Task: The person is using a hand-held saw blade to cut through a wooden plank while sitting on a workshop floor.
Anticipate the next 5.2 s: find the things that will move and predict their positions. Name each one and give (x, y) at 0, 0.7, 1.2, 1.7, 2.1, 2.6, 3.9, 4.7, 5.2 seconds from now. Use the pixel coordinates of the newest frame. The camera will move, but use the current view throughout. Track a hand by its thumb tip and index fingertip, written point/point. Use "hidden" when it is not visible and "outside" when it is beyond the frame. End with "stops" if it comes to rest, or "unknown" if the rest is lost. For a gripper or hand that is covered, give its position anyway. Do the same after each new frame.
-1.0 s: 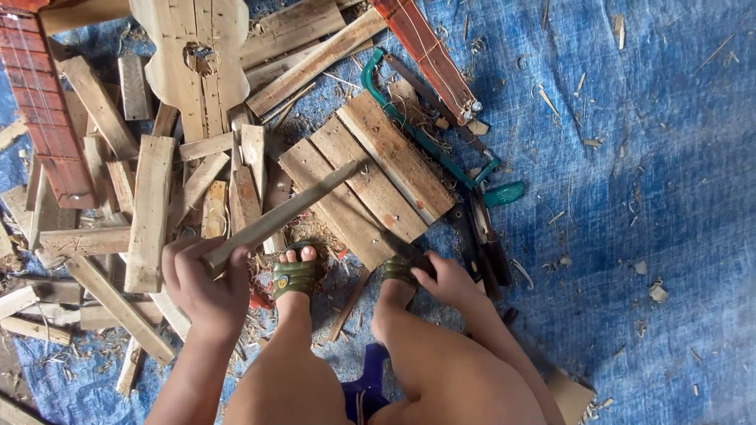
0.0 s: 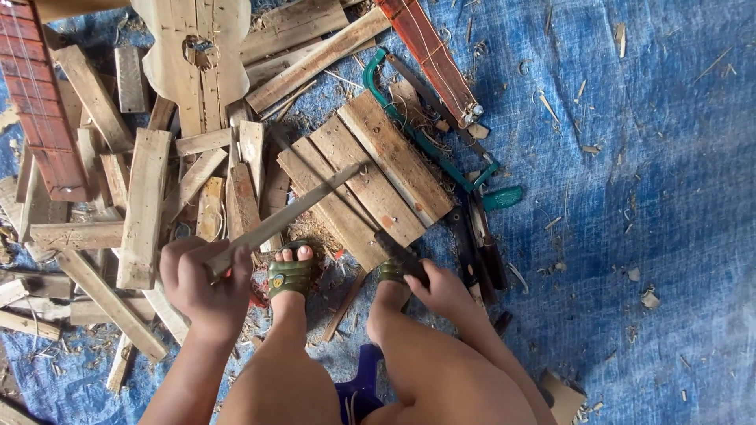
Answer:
tapered wooden stick: (285, 216) (286, 218) (288, 217) (288, 220) (291, 224) (294, 213) (295, 184) (288, 179) (295, 182)
long blade with black handle: (371, 224) (378, 228) (371, 206) (369, 220) (358, 227) (373, 205) (369, 196) (358, 201) (376, 200)
left hand: (243, 246)/(225, 249) (256, 251)/(228, 250) (258, 252)/(234, 252) (264, 252)/(236, 249) (272, 260)/(246, 255) (274, 245)/(251, 244) (265, 201)/(250, 204) (262, 182)/(239, 196) (266, 189)/(251, 191)
right hand: (407, 282)/(415, 270) (412, 276)/(421, 268) (412, 276)/(421, 268) (410, 281)/(420, 276) (405, 280)/(417, 273) (412, 267)/(423, 268) (406, 262)/(418, 262) (401, 267)/(410, 268) (410, 262)/(422, 265)

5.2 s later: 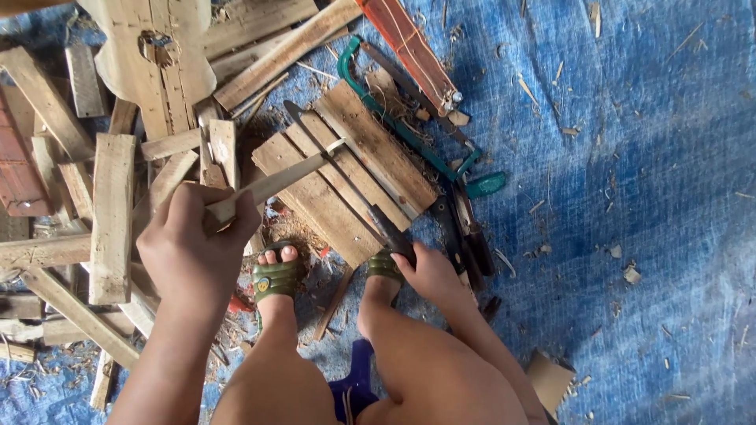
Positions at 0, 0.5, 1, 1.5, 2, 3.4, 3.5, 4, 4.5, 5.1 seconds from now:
tapered wooden stick: (269, 185) (264, 175) (271, 188) (264, 193) (265, 204) (270, 210) (268, 211) (261, 205) (250, 197) (252, 193)
long blade with black handle: (359, 196) (341, 186) (357, 190) (356, 188) (340, 230) (351, 206) (341, 209) (353, 199) (346, 195) (339, 191)
left hand: (238, 195)/(222, 198) (249, 187)/(211, 192) (252, 205)/(230, 205) (245, 209)/(229, 212) (224, 228)/(219, 242) (227, 246)/(221, 264) (224, 244)/(219, 263) (217, 230)/(215, 246) (199, 212)/(191, 223) (209, 208)/(203, 218)
right hand: (397, 257)/(410, 259) (366, 252)/(387, 251) (389, 249)/(403, 251) (382, 244)/(387, 247) (386, 283)/(400, 268) (390, 265)/(401, 259) (389, 272)/(401, 262) (393, 259)/(405, 255) (383, 258)/(397, 253) (383, 250)/(397, 249)

